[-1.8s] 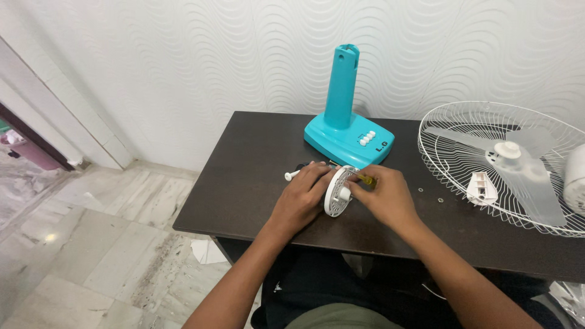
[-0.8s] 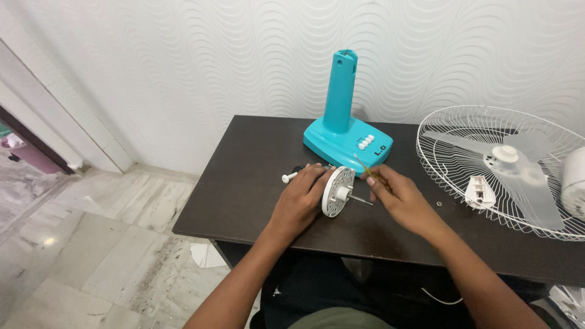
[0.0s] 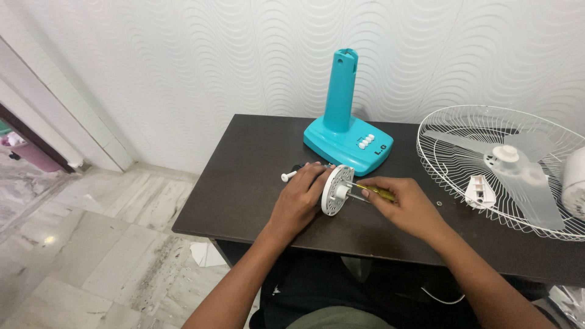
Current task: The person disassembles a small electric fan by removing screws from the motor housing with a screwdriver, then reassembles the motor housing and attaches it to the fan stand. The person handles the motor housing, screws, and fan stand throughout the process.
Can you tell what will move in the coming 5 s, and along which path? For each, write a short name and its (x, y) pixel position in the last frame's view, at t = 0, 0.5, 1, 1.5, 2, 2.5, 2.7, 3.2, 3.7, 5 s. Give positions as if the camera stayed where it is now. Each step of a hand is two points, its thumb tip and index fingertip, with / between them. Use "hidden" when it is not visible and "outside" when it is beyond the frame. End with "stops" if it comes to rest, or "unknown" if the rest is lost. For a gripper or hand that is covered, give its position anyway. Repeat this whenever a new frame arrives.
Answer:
yellow-handled screwdriver: (375, 190) (372, 191) (377, 188) (374, 190) (369, 188) (368, 188) (367, 189) (380, 186) (370, 176) (368, 140)
right hand: (365, 194)/(358, 185) (359, 197)/(360, 179) (366, 192)/(365, 185) (364, 191)/(359, 188) (367, 189)/(363, 189) (364, 188)/(361, 189) (364, 191)/(358, 191) (370, 187)/(367, 179) (369, 185)/(363, 174) (360, 113)/(354, 126)

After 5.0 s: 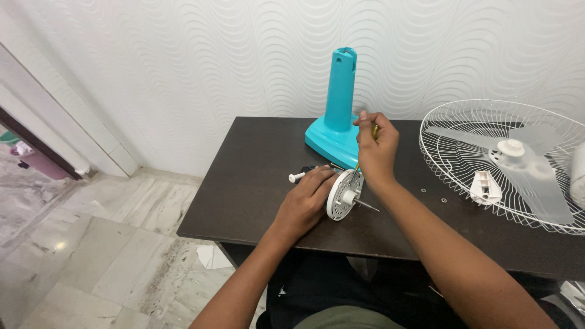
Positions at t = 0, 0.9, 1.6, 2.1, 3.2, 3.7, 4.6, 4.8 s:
fan motor with round white vented plate: (339, 193) (339, 191) (338, 190) (340, 191) (324, 176) stops
yellow-handled screwdriver: (370, 140) (367, 142) hidden hidden (405, 214) (375, 201) (356, 208) (366, 207)
small metal screw: hidden hidden (393, 227) hidden hidden (342, 196) (337, 196) (337, 199)
left hand: (331, 196)/(337, 174) (330, 194)/(337, 173) (327, 194)/(335, 173) (332, 195)/(340, 172) (328, 197)/(311, 160) (334, 204)/(319, 169) (336, 202)/(321, 168) (334, 200)/(316, 166)
right hand: (361, 114)/(356, 126) (362, 110)/(356, 126) (390, 178)/(397, 175) (384, 198)/(397, 196) (382, 213)/(382, 210) (347, 202)/(346, 192) (340, 205)/(338, 196) (342, 206)/(335, 191)

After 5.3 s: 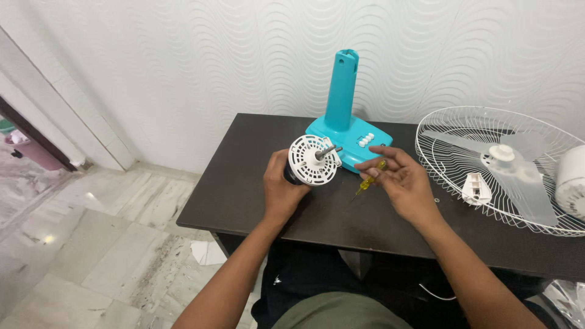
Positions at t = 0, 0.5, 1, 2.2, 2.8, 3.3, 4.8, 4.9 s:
fan motor with round white vented plate: (311, 162) (322, 173) (323, 172) (328, 178) stops
yellow-handled screwdriver: (369, 180) (365, 178) (364, 178) (366, 198) (370, 199) (365, 200) stops
left hand: (316, 179)/(298, 154) (325, 189)/(313, 158) (326, 191)/(314, 159) (330, 197)/(320, 161) (328, 196)/(321, 160) (325, 198)/(322, 162) (329, 196)/(319, 160) (330, 196)/(318, 160)
right hand: (374, 170)/(369, 152) (380, 179)/(382, 167) (372, 183)/(377, 171) (365, 207)/(373, 199) (370, 209)/(373, 196) (365, 210)/(373, 200) (363, 205)/(374, 195) (364, 207)/(370, 195)

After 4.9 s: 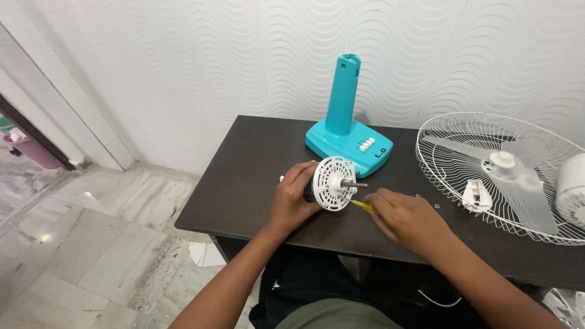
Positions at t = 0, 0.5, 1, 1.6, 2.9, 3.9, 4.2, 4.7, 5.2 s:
yellow-handled screwdriver: (366, 207) (362, 206) (364, 204) (368, 211) (372, 218) (363, 213) (370, 215) (362, 212) (393, 187)
left hand: (331, 202)/(320, 166) (332, 201)/(321, 167) (331, 202)/(322, 165) (327, 202)/(330, 171) (327, 202)/(331, 174) (329, 203)/(333, 174) (326, 203)/(333, 175) (326, 205)/(331, 174) (332, 208)/(320, 172)
right hand: (366, 215)/(372, 203) (363, 215)/(369, 204) (363, 214)/(371, 204) (362, 215)/(361, 206) (363, 214)/(361, 212) (364, 222)/(366, 209) (361, 214)/(361, 216) (362, 208)/(359, 226) (389, 195)/(384, 179)

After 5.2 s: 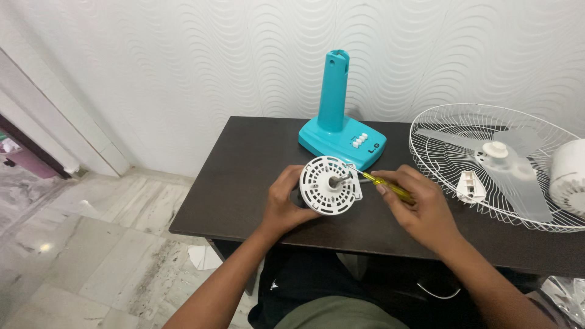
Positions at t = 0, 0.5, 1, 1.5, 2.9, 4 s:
yellow-handled screwdriver: (386, 185) (383, 183) (409, 194) (401, 202) stops
left hand: (327, 208)/(314, 172) (331, 212)/(320, 175) (325, 203)/(318, 167) (315, 193)/(324, 162) (316, 202)/(320, 159) (321, 206)/(327, 158)
right hand: (383, 193)/(377, 177) (397, 197)/(372, 179) (403, 197)/(409, 190) (399, 213)/(399, 202) (401, 213)/(401, 198) (477, 176)/(482, 154)

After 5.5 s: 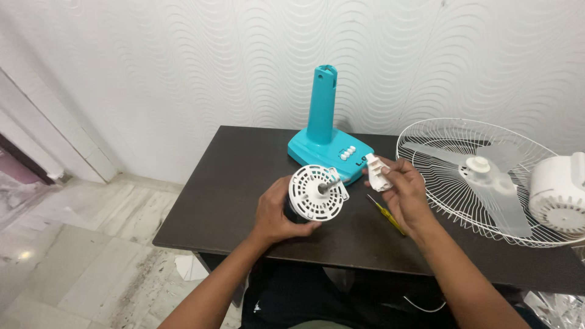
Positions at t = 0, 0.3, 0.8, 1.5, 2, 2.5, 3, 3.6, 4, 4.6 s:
fan motor with round white vented plate: (315, 195) (306, 191) (303, 189) (296, 188) (291, 188) stops
small white plastic neck bracket: (378, 173) (362, 176) (365, 176) (358, 173) (359, 177) (355, 184) (354, 183) (439, 182) (437, 187) (437, 187)
white vented motor cover: (559, 194) (559, 194) (559, 194) (559, 194) (559, 194) (559, 194) (559, 194) (559, 194) (573, 189) (559, 157)
left hand: (317, 222)/(303, 180) (300, 196)/(295, 177) (311, 202)/(299, 175) (302, 197)/(294, 177) (292, 188)/(288, 180) (290, 185)/(286, 181) (289, 184)/(285, 179) (290, 187)/(286, 180) (292, 188)/(286, 181) (291, 184)/(285, 176)
right hand: (385, 167)/(389, 169) (367, 172)/(375, 177) (377, 167)/(366, 170) (358, 184)/(360, 166) (359, 178)/(357, 170) (353, 184)/(349, 177) (353, 184)/(349, 177) (444, 181)/(451, 169) (478, 164)/(495, 155) (520, 186)/outside

